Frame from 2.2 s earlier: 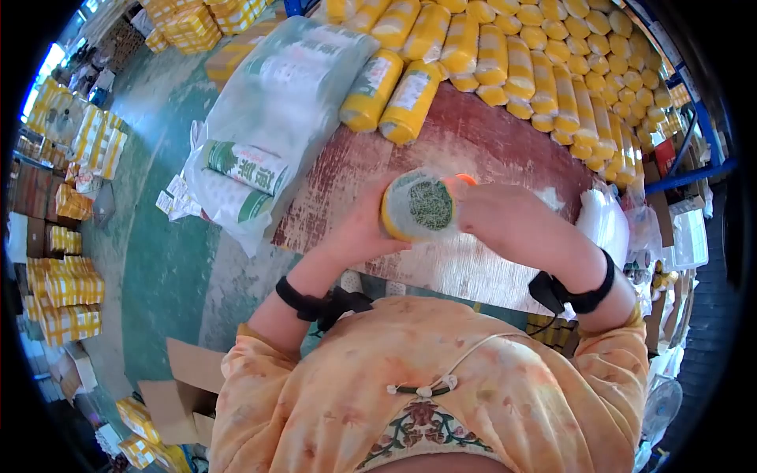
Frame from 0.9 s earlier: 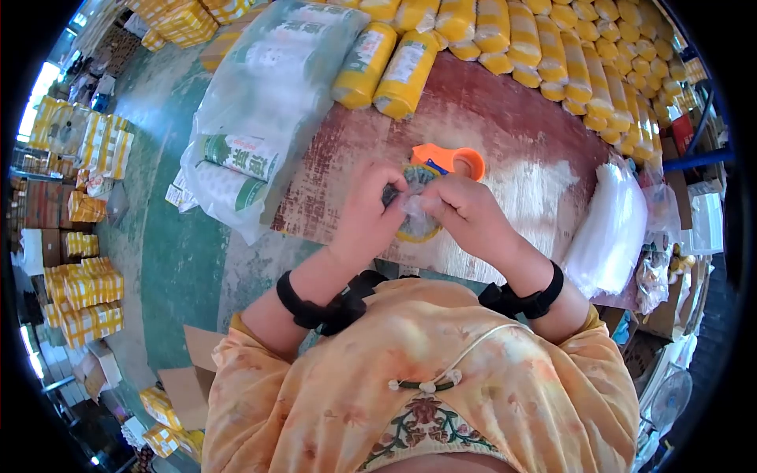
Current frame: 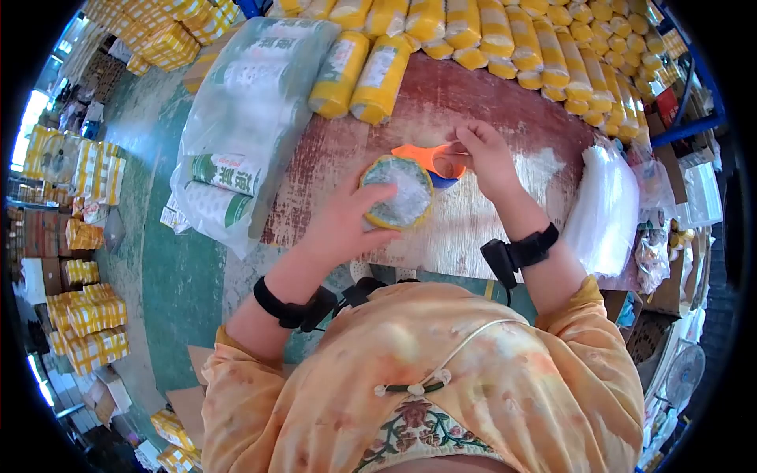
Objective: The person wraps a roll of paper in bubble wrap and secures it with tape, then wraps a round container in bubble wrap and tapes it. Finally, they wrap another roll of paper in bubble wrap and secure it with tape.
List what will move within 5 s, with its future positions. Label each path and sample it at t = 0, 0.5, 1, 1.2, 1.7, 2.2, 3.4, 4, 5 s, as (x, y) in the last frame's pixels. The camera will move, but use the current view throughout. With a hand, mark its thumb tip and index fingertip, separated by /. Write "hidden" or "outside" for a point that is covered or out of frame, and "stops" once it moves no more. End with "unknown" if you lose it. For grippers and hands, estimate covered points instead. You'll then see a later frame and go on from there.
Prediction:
bubble-wrapped canister with yellow tape: (396, 193) (381, 175) (389, 196) (379, 206) (379, 191) (391, 187) (372, 152) (386, 190) (389, 204)
blue and orange tape dispenser: (433, 163) (441, 166) (350, 174) (353, 203) (372, 185) (403, 178) (420, 142) (437, 182) (396, 309)
left hand: (393, 235)/(393, 189) (381, 206)/(371, 157) (397, 235)/(387, 193) (390, 235)/(377, 194) (388, 220)/(374, 184) (394, 214)/(384, 175) (370, 99)/(354, 82) (396, 209)/(379, 164) (364, 226)/(377, 196)
right hand: (458, 133)/(453, 126) (445, 192)/(451, 180) (471, 155)/(439, 155) (446, 159)/(432, 173) (463, 148)/(456, 173) (469, 156)/(454, 180) (437, 129)/(426, 137) (449, 173)/(430, 180) (411, 305)/(393, 314)

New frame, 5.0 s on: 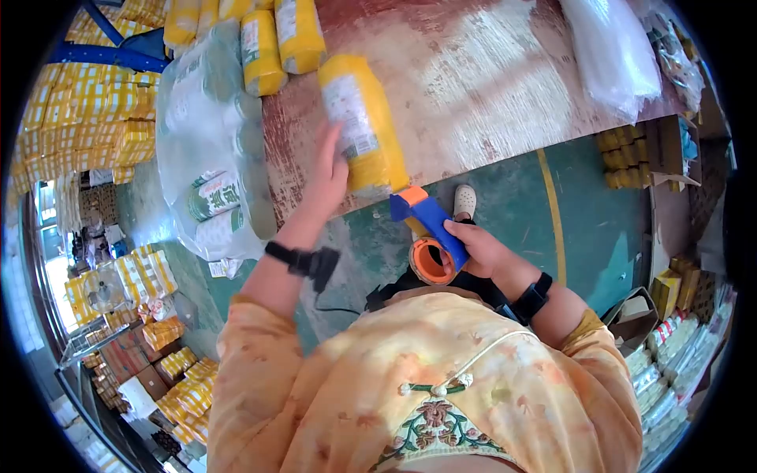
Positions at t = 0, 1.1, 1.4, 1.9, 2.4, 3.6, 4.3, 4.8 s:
bubble-wrapped canister with yellow tape: (362, 125) (403, 89) (381, 113) (395, 106) (402, 102) (407, 135) (390, 119) (396, 140)
blue and orange tape dispenser: (431, 233) (479, 200) (454, 219) (477, 180) (449, 245) (572, 220) (559, 216) (524, 250)
left hand: (353, 163)/(343, 124) (436, 159)/(445, 128) (365, 147)/(409, 121) (395, 138)/(421, 102) (409, 129)/(446, 94) (426, 193)/(452, 176) (449, 148)/(449, 137) (433, 128)/(437, 120)
right hand: (448, 220)/(435, 240) (495, 186)/(480, 205) (476, 203)/(461, 225) (502, 172)/(486, 182) (475, 237)/(454, 253) (587, 230)/(588, 227) (581, 227)/(577, 229) (547, 248)/(543, 259)

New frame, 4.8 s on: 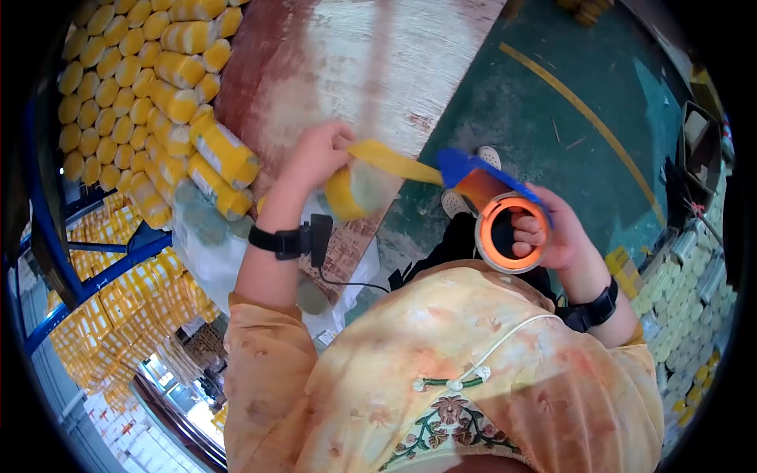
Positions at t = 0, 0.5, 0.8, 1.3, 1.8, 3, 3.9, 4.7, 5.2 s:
bubble-wrapped canister with yellow tape: (331, 192) (321, 214) (318, 223) (321, 214) (319, 179) (316, 185) (344, 192) (345, 197) (343, 206)
blue and orange tape dispenser: (499, 207) (529, 214) (537, 235) (524, 243) (511, 250) (391, 283) (375, 252) (374, 279) (384, 271)
left hand: (350, 155)/(350, 144) (370, 223)/(354, 177) (375, 240)/(365, 198) (372, 247)/(372, 218) (367, 202)/(375, 170) (341, 185)/(338, 155) (358, 205)/(326, 177) (339, 197)/(317, 173) (330, 193)/(367, 193)
right hand: (529, 182)/(523, 204) (564, 178)/(564, 218) (561, 210)/(555, 226) (542, 224)/(542, 237) (525, 217)/(521, 243) (408, 252)/(394, 276) (381, 242)/(359, 249) (380, 261)/(366, 277) (390, 251)/(376, 268)

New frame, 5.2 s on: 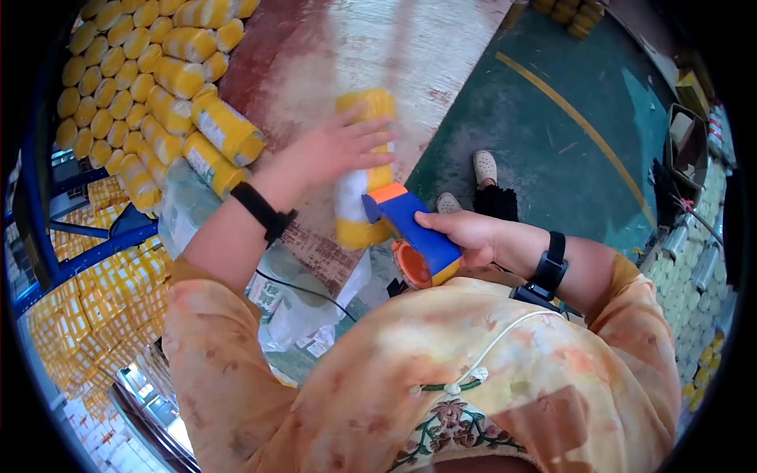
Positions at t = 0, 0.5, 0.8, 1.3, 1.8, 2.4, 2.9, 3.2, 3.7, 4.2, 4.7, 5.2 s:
bubble-wrapped canister with yellow tape: (364, 168) (335, 145) (336, 146) (346, 143) (340, 145) (324, 162) (317, 173) (332, 161) (319, 160) (318, 175) (316, 178) (329, 132)
blue and orange tape dispenser: (413, 234) (403, 143) (457, 168) (460, 208) (454, 202) (438, 213) (463, 198) (406, 78) (383, 73) stops
left hand: (351, 155)/(392, 153) (329, 160)/(345, 118) (332, 161)/(345, 121) (338, 159)/(350, 116) (398, 160)/(396, 132) (370, 176)/(369, 154) (325, 165)/(315, 148) (305, 145)/(268, 124) (265, 129)/(276, 132) (267, 180)/(268, 175) (360, 219)/(322, 200) (336, 210)/(336, 191)
right hand: (417, 214)/(399, 237) (391, 109)/(395, 136) (457, 135)/(457, 168) (464, 197)/(465, 211) (451, 192)/(460, 201) (432, 219)/(453, 218) (440, 193)/(460, 193) (419, 107)/(423, 87) (355, 195)/(310, 181) (300, 181)/(269, 174) (272, 150)/(258, 135) (355, 149)/(343, 100)

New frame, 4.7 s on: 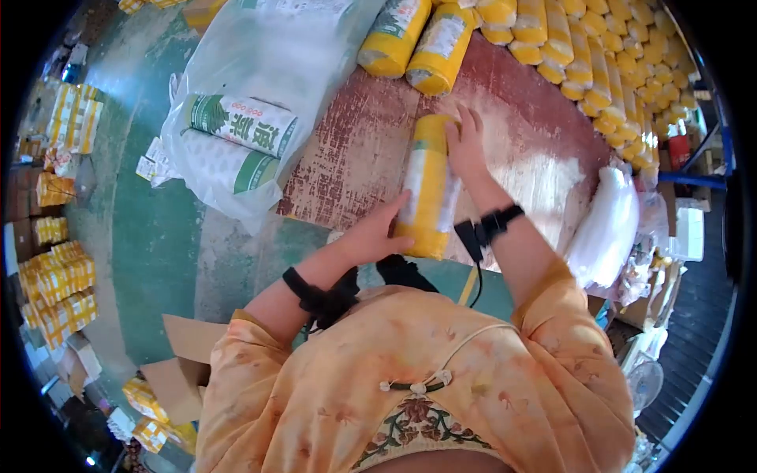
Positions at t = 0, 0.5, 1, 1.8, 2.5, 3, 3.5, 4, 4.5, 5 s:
bubble-wrapped canister with yellow tape: (431, 187) (476, 199) (438, 225) (431, 22) stops
green and white labeled canister: (242, 124) (242, 124) (242, 124) (242, 124) (242, 124) (243, 126) (270, 113) (232, 118) (222, 133) (244, 157)
left hand: (405, 243)/(408, 195) (412, 220)/(420, 208) (426, 129)/(437, 129) (269, 230)/(280, 197) (223, 177)/(185, 160) (236, 189)/(190, 176) (241, 186)/(196, 170) (242, 174)/(194, 163) (242, 178)/(197, 163) (243, 174)/(205, 157)
right hand: (445, 127)/(457, 108) (468, 228)/(494, 201) (471, 265)/(433, 246) (435, 19)/(444, 16) (257, 168)/(251, 140) (243, 147)/(255, 123) (259, 110)/(280, 112) (212, 150)/(225, 114) (204, 138)/(230, 141) (237, 176)/(249, 163)

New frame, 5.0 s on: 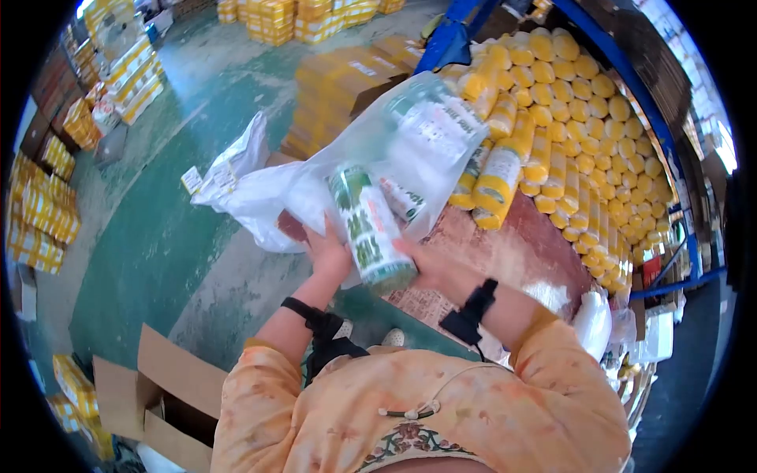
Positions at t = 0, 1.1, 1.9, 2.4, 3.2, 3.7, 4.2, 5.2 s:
green and white labeled canister: (370, 228) (489, 277) (487, 274) (487, 274) (487, 274) (487, 274) (487, 275) (540, 367)
clear bubble wrap sleeve: hidden hidden (594, 346) (584, 340) (539, 303) (453, 236) (449, 267) (540, 292)
left hand: (351, 241)/(324, 210) (434, 298)/(448, 272) (472, 306)/(479, 280) (484, 306)/(484, 293) (523, 322)/(533, 298) (432, 266)/(428, 266) (422, 325)/(421, 323) (544, 328)/(537, 325)
right hand: (392, 241)/(378, 234) (501, 310)/(510, 297) (596, 354)/(606, 354) (603, 341)/(600, 342) (566, 313)/(568, 307) (515, 282)/(522, 271) (478, 279)/(499, 271) (558, 377)/(531, 356)

